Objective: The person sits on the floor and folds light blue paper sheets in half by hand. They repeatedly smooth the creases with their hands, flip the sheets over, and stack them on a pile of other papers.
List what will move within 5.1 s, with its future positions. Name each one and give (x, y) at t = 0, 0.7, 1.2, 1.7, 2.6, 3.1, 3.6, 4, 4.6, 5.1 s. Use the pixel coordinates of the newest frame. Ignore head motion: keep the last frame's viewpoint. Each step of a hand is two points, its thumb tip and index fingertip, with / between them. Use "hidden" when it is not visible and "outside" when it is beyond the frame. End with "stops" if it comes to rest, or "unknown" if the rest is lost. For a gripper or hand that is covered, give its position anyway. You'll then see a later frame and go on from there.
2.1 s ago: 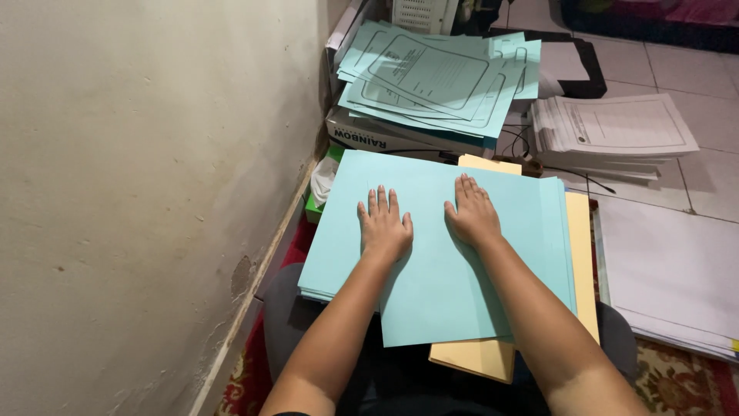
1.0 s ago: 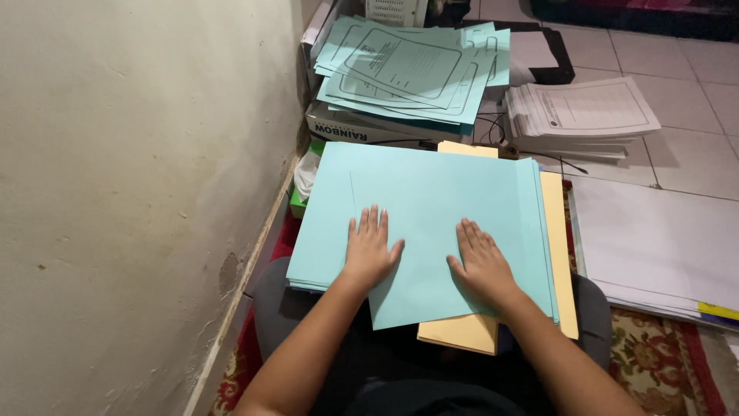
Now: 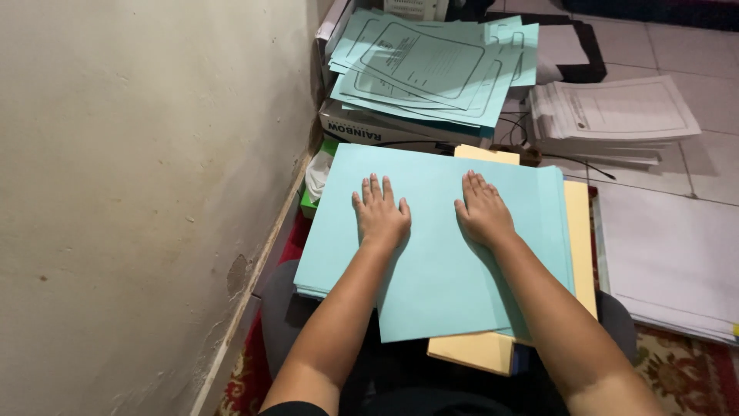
left hand: (403, 201)/(385, 181) (403, 212)/(386, 190) (408, 207)/(389, 185) (411, 195)/(399, 176) (396, 210)/(387, 187) (396, 247)/(380, 220) (407, 191)/(394, 168) (398, 193)/(386, 172) (394, 262)/(381, 234) (418, 195)/(407, 172)
right hand: (454, 201)/(465, 178) (417, 300)/(426, 262) (454, 225)/(471, 200) (436, 192)/(446, 170) (440, 189)/(455, 168) (460, 244)/(473, 218) (433, 193)/(449, 171) (435, 183)/(453, 164) (458, 251)/(469, 224) (430, 187)/(443, 164)

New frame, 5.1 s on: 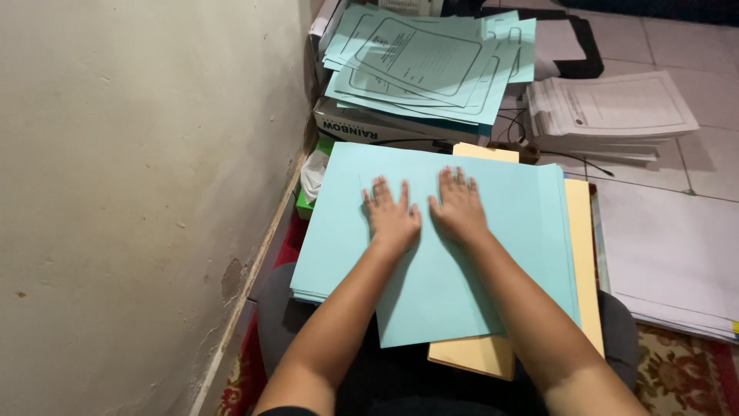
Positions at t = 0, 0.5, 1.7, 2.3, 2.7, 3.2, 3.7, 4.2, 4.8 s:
light blue printed paper folder: (433, 254) (433, 269) (433, 267) (426, 268) (431, 279) (439, 289) (502, 230) (409, 296) (455, 230)
left hand: (416, 207)/(404, 183) (384, 215)/(367, 195) (403, 203)/(384, 184) (393, 204)/(377, 184) (437, 338)/(430, 287) (399, 353)/(419, 326) (423, 358)/(427, 324) (373, 308)/(380, 300) (374, 262)/(385, 267)
right hand: (428, 198)/(441, 175) (452, 211)/(463, 189) (445, 230)/(462, 208) (444, 205)/(458, 185) (470, 281)/(489, 248) (515, 292)/(502, 282) (540, 272)/(531, 237) (478, 338)/(478, 300) (531, 315)/(552, 295)

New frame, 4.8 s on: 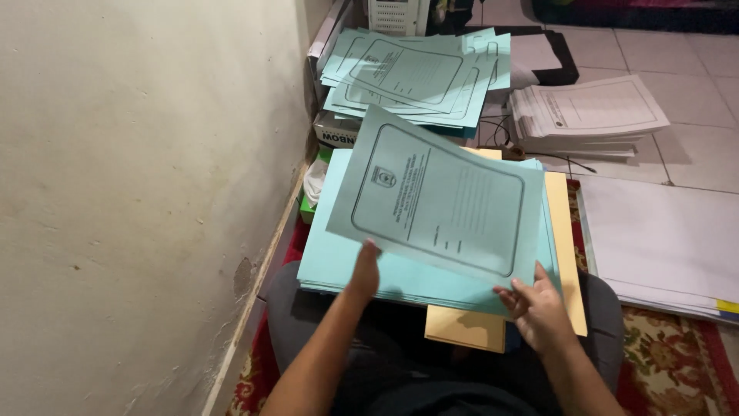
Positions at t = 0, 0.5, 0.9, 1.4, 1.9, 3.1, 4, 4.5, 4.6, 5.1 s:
light blue printed paper folder: (439, 199) (430, 139) (385, 78) stops
light blue printed paper folder: (430, 237) (430, 237) (430, 237) (430, 237) (428, 232) (374, 217) (349, 245) (356, 242) stops
left hand: (371, 245)/(381, 250) (353, 213)/(372, 212) (368, 215)/(383, 219) (378, 224)/(382, 220) (336, 241)/(307, 234) (257, 251)/(260, 251) (448, 214)/(439, 188) (444, 209)/(435, 192) (437, 217)/(431, 182) (438, 221)/(445, 200)
right hand: (517, 283)/(536, 266) (494, 207)/(501, 187) (470, 167)/(472, 155) (505, 268)/(516, 250) (507, 274)/(531, 255) (480, 261)/(510, 237) (454, 286)/(451, 276) (441, 278)/(442, 250) (441, 278)/(442, 249) (439, 249)/(441, 222)

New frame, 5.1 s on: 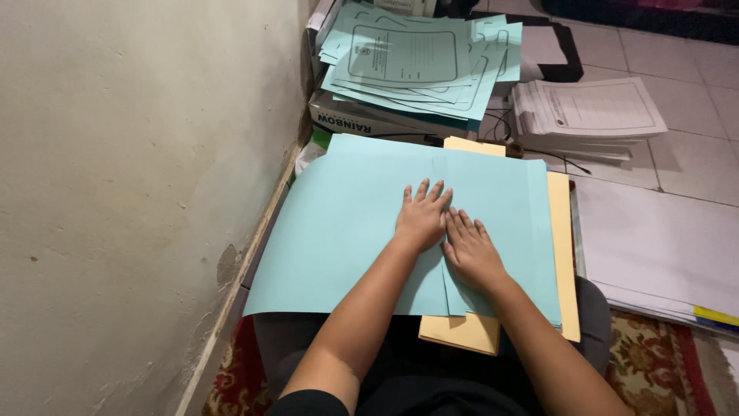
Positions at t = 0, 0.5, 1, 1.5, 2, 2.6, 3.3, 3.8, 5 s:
left hand: (443, 214)/(451, 192) (433, 208)/(434, 186) (432, 209)/(432, 186) (432, 203)/(430, 184) (432, 206)/(431, 185) (433, 205)/(432, 186) (445, 211)/(447, 190) (448, 181)/(443, 161) (437, 210)/(437, 187)
right hand: (442, 242)/(445, 215) (442, 253)/(445, 224) (438, 243)/(441, 215) (435, 199)/(437, 176) (439, 226)/(440, 199) (438, 208)/(439, 184) (446, 244)/(449, 217) (454, 287)/(453, 254) (447, 214)/(448, 192)

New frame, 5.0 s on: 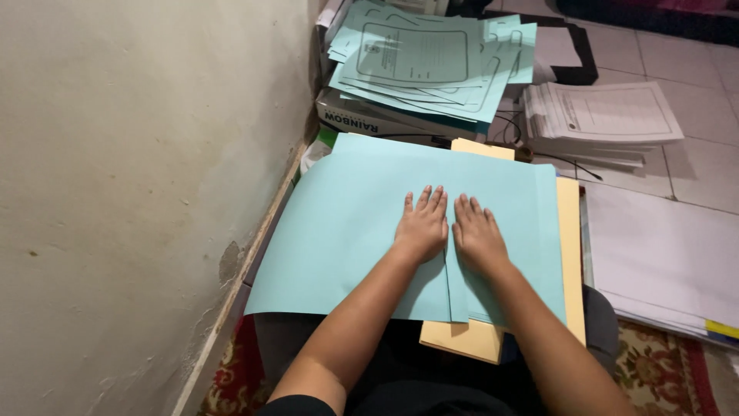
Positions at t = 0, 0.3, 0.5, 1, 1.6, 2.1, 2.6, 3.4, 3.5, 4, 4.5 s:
light blue printed paper folder: (360, 231) (361, 231) (359, 238) (372, 234) (410, 231) (484, 215) (429, 235) stops
left hand: (444, 220)/(445, 196) (455, 213)/(454, 185) (462, 199)/(457, 174) (464, 337)/(464, 285) (498, 341)/(495, 322) (420, 228)/(437, 225) (396, 251)/(389, 249) (457, 214)/(453, 191) (455, 217)/(450, 193) (452, 221)/(450, 197) (447, 217)/(445, 194)
right hand: (454, 224)/(456, 201) (461, 304)/(464, 272) (461, 313)/(463, 280) (503, 294)/(484, 281) (510, 272)/(510, 263) (509, 229)/(482, 229) (466, 266)/(475, 241) (457, 256)/(467, 226) (455, 238)/(465, 210) (456, 221)/(462, 197) (456, 240)/(465, 213)

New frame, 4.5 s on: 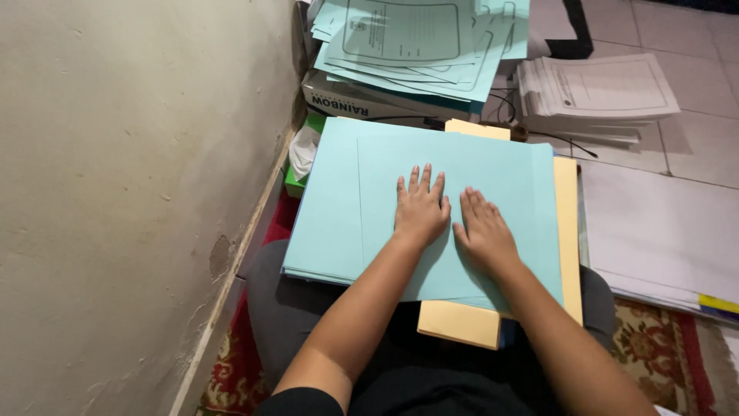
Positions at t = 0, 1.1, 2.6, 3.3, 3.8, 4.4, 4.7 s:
left hand: (444, 200)/(441, 176) (385, 168)/(369, 148) (401, 160)/(388, 142) (406, 277)/(392, 244) (397, 196)/(368, 172) (381, 175)/(364, 156) (382, 207)/(366, 184)
right hand: (454, 224)/(462, 196) (455, 247)/(467, 219) (420, 163)/(430, 141) (451, 266)/(461, 232) (440, 210)/(458, 183) (437, 176)/(456, 156) (455, 211)/(472, 187)

